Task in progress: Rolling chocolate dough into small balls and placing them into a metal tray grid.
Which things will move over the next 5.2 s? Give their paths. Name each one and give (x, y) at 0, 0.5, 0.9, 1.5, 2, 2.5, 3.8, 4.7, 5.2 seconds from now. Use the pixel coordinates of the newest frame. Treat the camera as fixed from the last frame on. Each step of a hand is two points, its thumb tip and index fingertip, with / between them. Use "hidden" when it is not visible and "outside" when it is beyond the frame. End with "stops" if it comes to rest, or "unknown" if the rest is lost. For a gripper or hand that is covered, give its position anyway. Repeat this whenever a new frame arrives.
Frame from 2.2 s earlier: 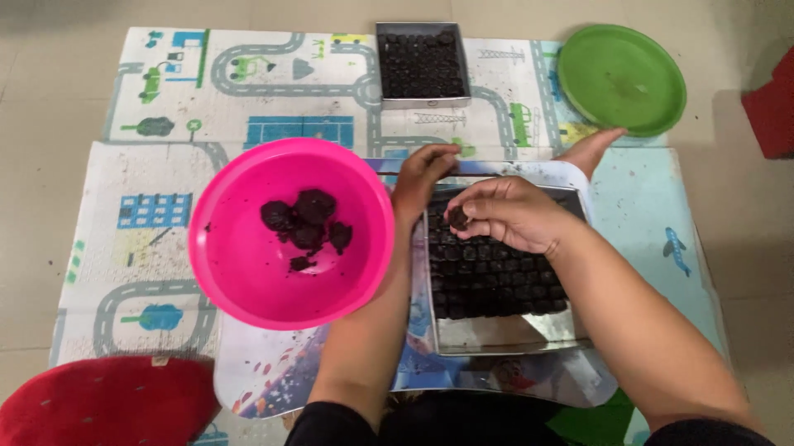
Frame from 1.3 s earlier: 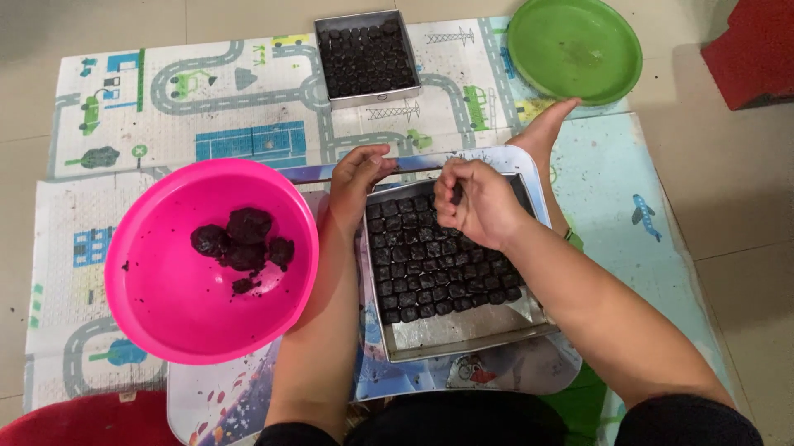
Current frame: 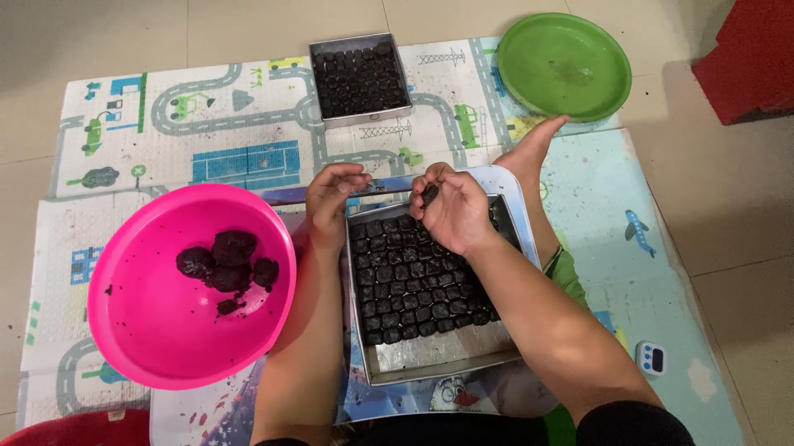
left hand: (348, 185)/(360, 167) (420, 215)/(418, 185) (420, 204)/(415, 196) (417, 206)/(409, 203) (418, 198)/(422, 197) (408, 200)/(424, 200) (380, 177)/(380, 181) (420, 198)/(418, 200) (417, 199)/(418, 199)
right hand: (448, 172)/(432, 174) (464, 156)/(432, 167) (468, 156)/(419, 162) (469, 159)/(416, 165) (457, 161)/(409, 167) stops

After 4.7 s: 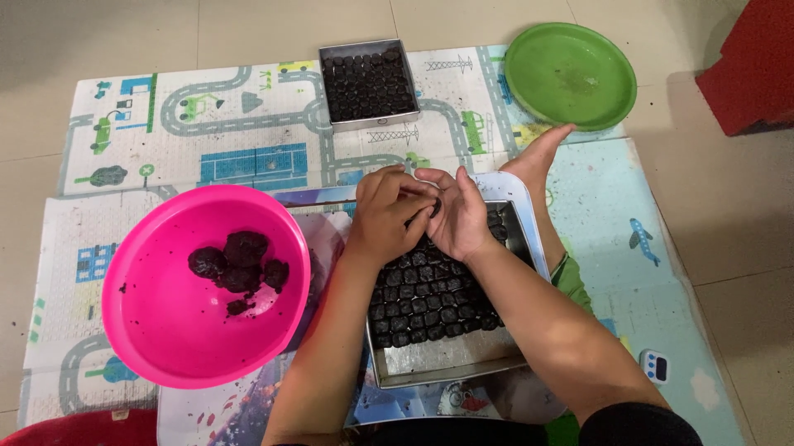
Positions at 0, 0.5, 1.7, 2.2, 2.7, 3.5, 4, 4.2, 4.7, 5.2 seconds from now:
left hand: (433, 203)/(431, 204) (429, 203)/(431, 203) (431, 210)/(422, 209) (433, 209)/(420, 208) (433, 203)/(424, 202) (425, 210)/(415, 209) (428, 210)/(416, 215) (428, 209)/(419, 213) (424, 208)/(416, 214) (419, 196)/(414, 201)
right hand: (468, 168)/(420, 174) (465, 168)/(419, 174) (492, 163)/(419, 163) (482, 166)/(417, 169) (428, 193)/(410, 174) (465, 166)/(416, 166) (484, 166)/(416, 166) (486, 168)/(417, 167) (490, 169)/(420, 166) (493, 164)/(416, 164)

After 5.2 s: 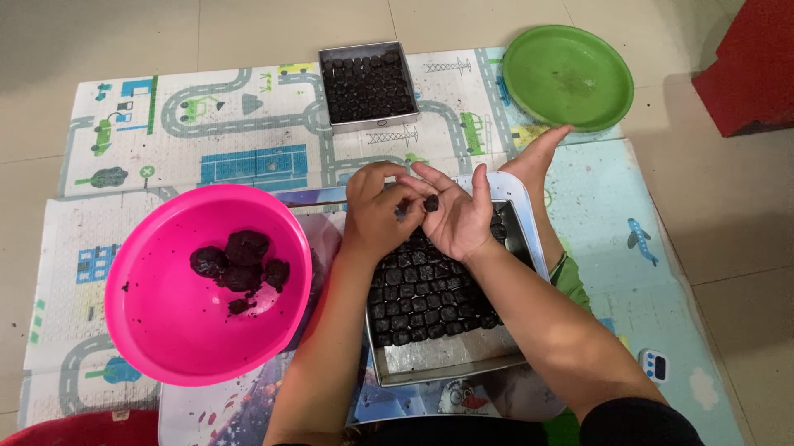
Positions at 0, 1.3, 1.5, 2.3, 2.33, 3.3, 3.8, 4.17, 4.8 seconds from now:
left hand: (419, 196)/(414, 201) (418, 196)/(409, 205) (418, 195)/(413, 201) (422, 194)/(423, 193) (421, 195)/(423, 193) (418, 196)/(419, 194) (416, 200)/(440, 201) (405, 196)/(410, 196) (428, 201)/(422, 204)
right hand: (492, 165)/(416, 164) (491, 166)/(418, 163) (493, 165)/(419, 163) (468, 168)/(417, 167) (465, 169)/(418, 168) (473, 168)/(414, 172) (450, 177)/(415, 170) (487, 163)/(420, 163) (494, 164)/(425, 158)

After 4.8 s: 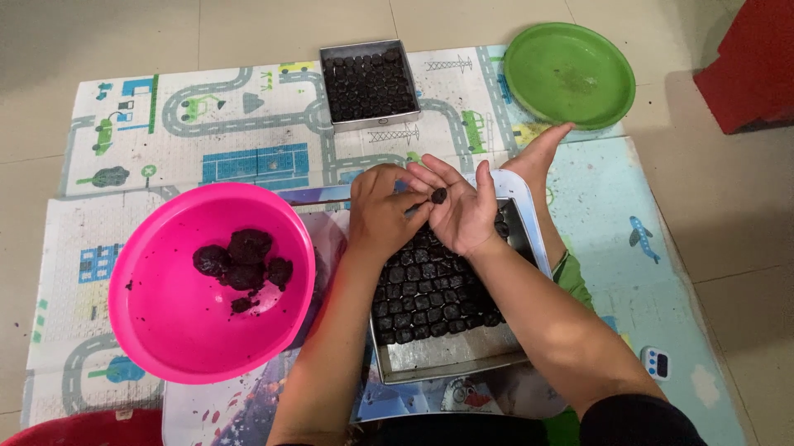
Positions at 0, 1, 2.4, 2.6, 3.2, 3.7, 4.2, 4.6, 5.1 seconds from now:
small chocolate dough piece: (438, 196) (434, 196) (433, 199) (431, 200) (432, 202) (429, 198) (422, 191) (419, 186) (415, 183)
left hand: (428, 200)/(422, 203) (422, 200)/(413, 202) (426, 196)/(425, 195) (426, 198)/(419, 198) (426, 200)/(423, 201) (431, 201)/(428, 191) (425, 196)/(419, 187) (418, 187)/(416, 181) (408, 181)/(412, 178)
right hand: (494, 163)/(425, 156) (481, 164)/(420, 159) (447, 175)/(416, 164) (443, 177)/(415, 167) (452, 170)/(416, 166) (459, 166)/(415, 167) (456, 165)/(411, 166) (464, 163)/(414, 168) (428, 189)/(421, 166)

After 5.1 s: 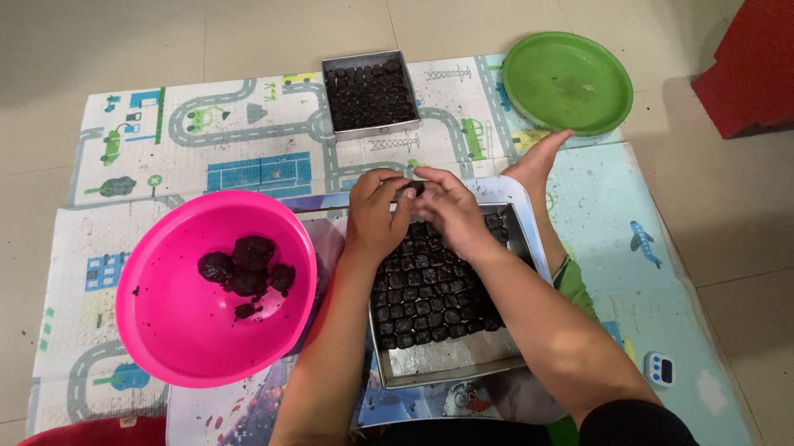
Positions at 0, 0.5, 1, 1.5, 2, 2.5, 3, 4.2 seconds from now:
left hand: (408, 186)/(412, 183) (408, 190)/(412, 198) (415, 192)/(407, 199) (415, 196)/(411, 206) (425, 205)/(414, 220) stops
right hand: (428, 194)/(421, 171) (416, 203)/(412, 182) (415, 200)/(411, 183) (418, 217)/(412, 194) (424, 219)/(419, 200) stops

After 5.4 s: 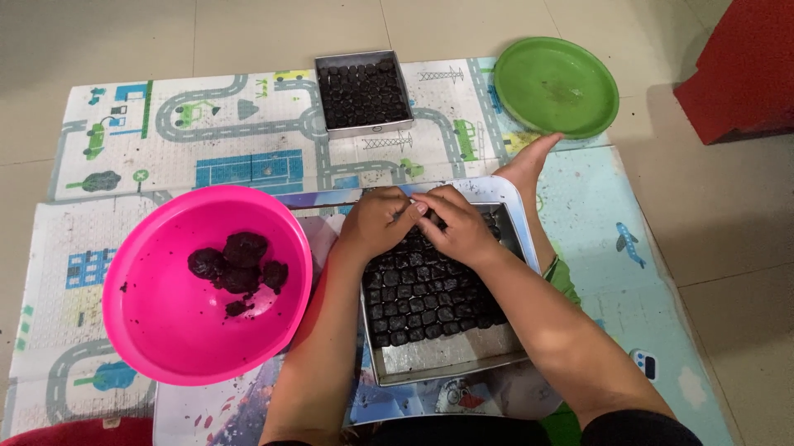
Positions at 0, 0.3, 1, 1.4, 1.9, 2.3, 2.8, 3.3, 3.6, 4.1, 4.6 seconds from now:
left hand: (418, 203)/(406, 226) (418, 203)/(410, 224) (415, 202)/(420, 212) (417, 196)/(419, 199) (421, 200)/(417, 218) (423, 196)/(428, 207) (429, 202)/(429, 211) (424, 201)/(428, 208) (427, 200)/(430, 206) (427, 205)/(432, 205) (426, 207)/(420, 210)
right hand: (418, 215)/(412, 193) (418, 211)/(412, 191) (420, 211)/(416, 187) (427, 209)/(423, 175) (415, 221)/(414, 195) (412, 219)/(417, 187) (420, 215)/(419, 189) (421, 213)/(420, 188) (422, 210)/(422, 182) (418, 218)/(416, 195) (420, 209)/(418, 192)

